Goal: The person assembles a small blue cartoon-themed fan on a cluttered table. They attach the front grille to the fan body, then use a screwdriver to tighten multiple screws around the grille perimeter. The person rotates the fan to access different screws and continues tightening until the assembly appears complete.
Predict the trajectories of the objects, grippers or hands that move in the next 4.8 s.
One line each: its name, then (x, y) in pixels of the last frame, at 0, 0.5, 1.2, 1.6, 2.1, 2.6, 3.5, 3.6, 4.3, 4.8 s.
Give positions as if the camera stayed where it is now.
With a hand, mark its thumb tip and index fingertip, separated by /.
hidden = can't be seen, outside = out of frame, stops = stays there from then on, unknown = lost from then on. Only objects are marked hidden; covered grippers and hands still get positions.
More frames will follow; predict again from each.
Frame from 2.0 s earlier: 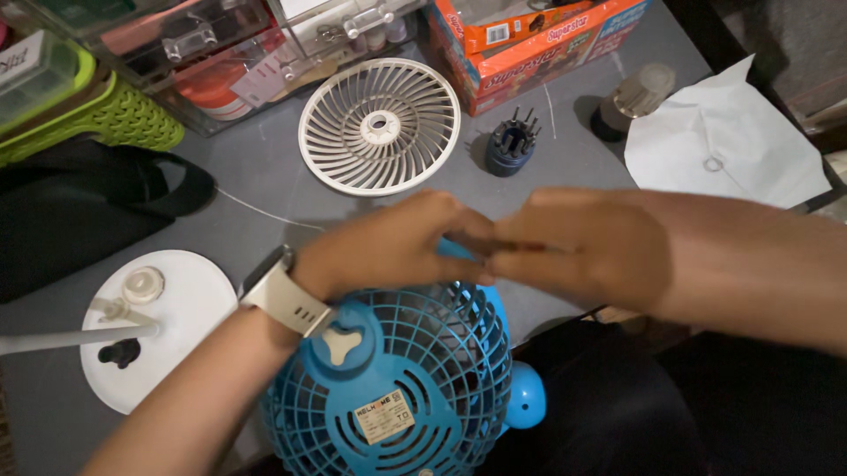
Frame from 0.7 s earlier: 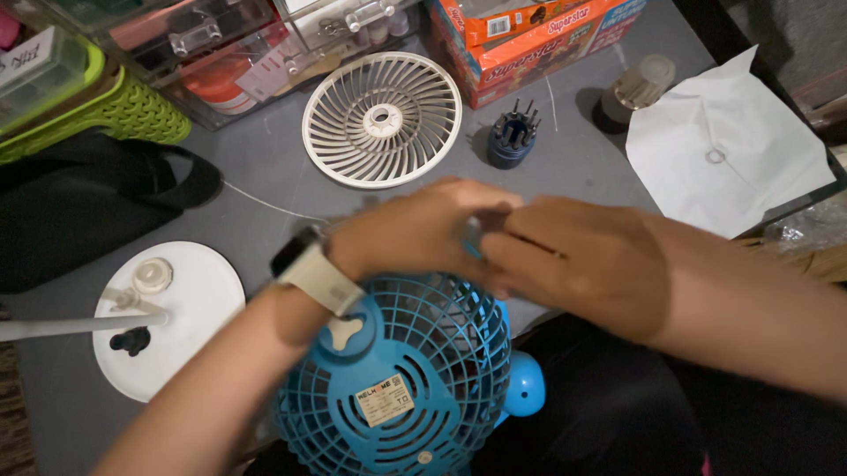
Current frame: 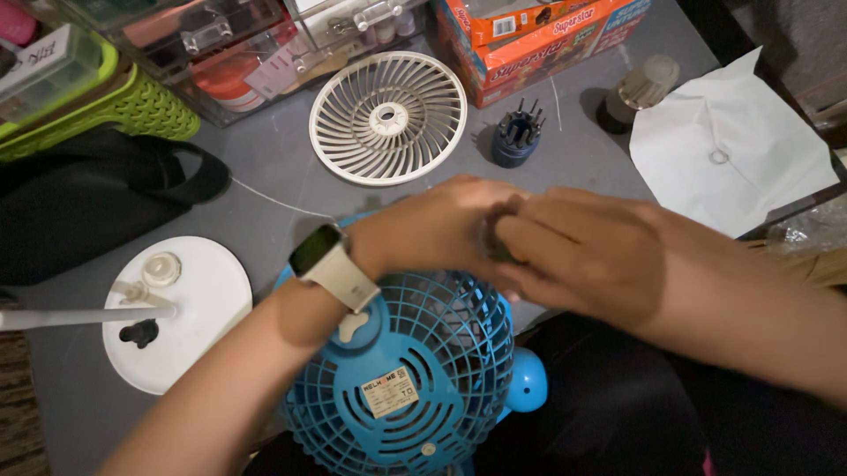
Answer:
dark green and orange screwdriver: (498, 238) (503, 230) (506, 223) (482, 226) (483, 220) (646, 161) (549, 218) stops
left hand: (510, 288)/(525, 215) (496, 266)/(527, 213) (508, 278)/(515, 224) (492, 269)/(494, 227) (495, 270)/(503, 222) (495, 236)/(511, 160) (291, 272)/(279, 247) (286, 276)/(277, 244) (277, 274)/(273, 247) (268, 281)/(262, 255)
right hand: (518, 297)/(523, 245) (512, 285)/(522, 224) (519, 260)/(525, 212) (545, 300)/(498, 278) (514, 267)/(500, 238) (668, 132)/(711, 70) (491, 266)/(483, 253) (491, 266)/(483, 254) (501, 263)/(490, 248) (499, 255)/(482, 238)

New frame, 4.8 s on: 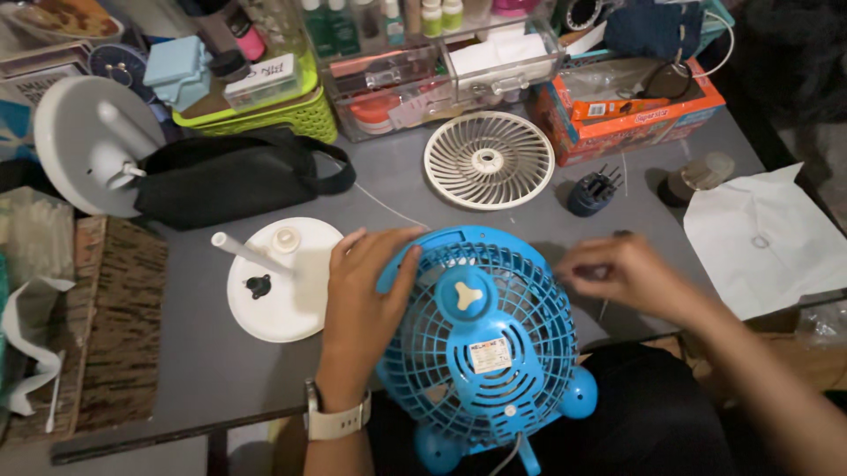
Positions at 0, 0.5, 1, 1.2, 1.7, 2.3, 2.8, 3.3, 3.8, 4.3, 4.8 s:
dark green and orange screwdriver: (613, 271) (613, 271) (613, 271) (613, 271) (613, 271) (613, 271) (641, 256) (489, 336) (367, 334) (368, 364) (362, 348)
small metal screw: hidden hidden (421, 257) hidden hidden hidden hidden (310, 300) stops
left hand: (418, 251)/(417, 231) (410, 256)/(412, 235) (371, 302)/(367, 278) (330, 311)/(329, 293) (286, 307)/(279, 305) (309, 324)/(312, 304) (385, 333)/(375, 344) (393, 350)/(388, 331) (399, 349)/(398, 328) (372, 349)/(364, 310) (390, 356)/(394, 328)
right hand: (572, 284)/(559, 267) (586, 262)/(582, 241) (420, 270)/(407, 255) (408, 279)/(389, 254) (551, 208)/(546, 175) (674, 210)/(679, 201) (631, 221)/(656, 208) (572, 283)/(563, 238) (414, 358)/(398, 318) (413, 397)/(380, 357) (386, 361)/(425, 339)

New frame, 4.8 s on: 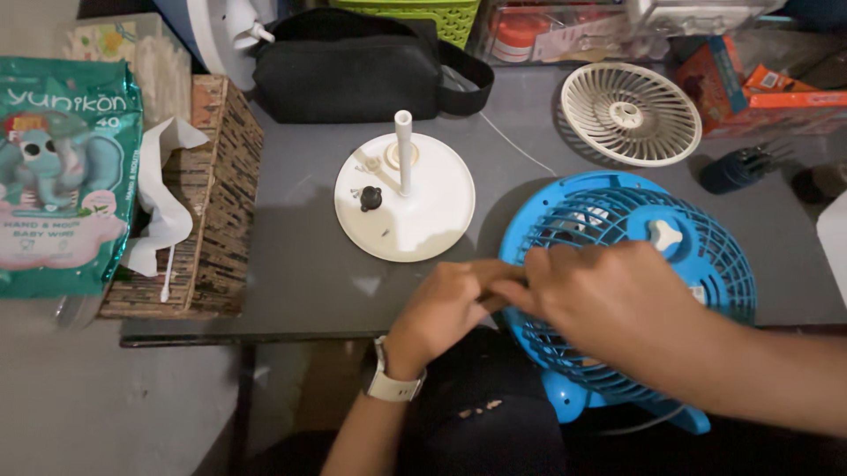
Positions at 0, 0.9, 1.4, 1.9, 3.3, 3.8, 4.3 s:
left hand: (513, 301)/(523, 271) (524, 308)/(525, 267) (510, 306)/(510, 275) (498, 304)/(511, 274) (527, 298)/(517, 270) (495, 302)/(515, 269) (513, 304)/(501, 267)
right hand: (517, 304)/(568, 287) (542, 312)/(551, 288) (525, 332)/(521, 282) (568, 315)/(505, 297) (545, 305)/(553, 273) (592, 308)/(537, 303) (521, 304)/(554, 268)

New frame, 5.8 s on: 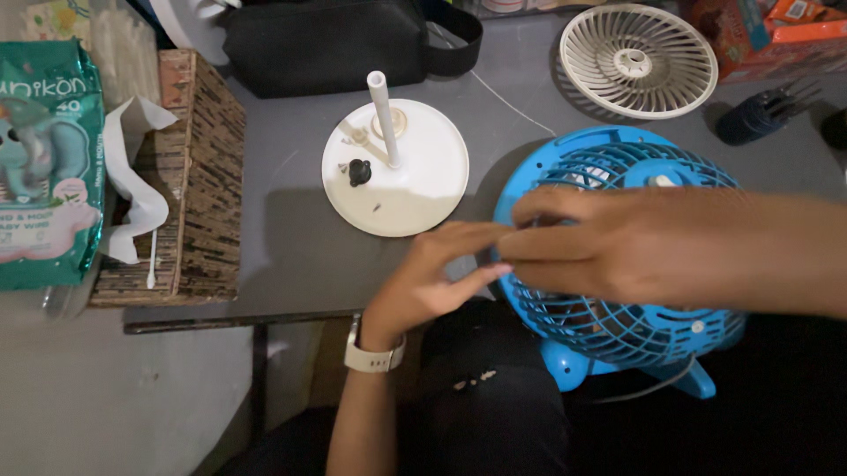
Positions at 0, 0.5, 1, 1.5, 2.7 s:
dark green and orange screwdriver: hidden (540, 240) (524, 250) (530, 240) (494, 245)
left hand: (503, 274)/(509, 236) (485, 254)/(497, 234) (490, 258)/(492, 253) (495, 276)/(511, 231) (481, 281)/(493, 245)
right hand: (606, 247)/(536, 251) (602, 284)/(531, 255) (607, 264)/(521, 253) (551, 291)/(521, 267) (515, 284)/(510, 274)

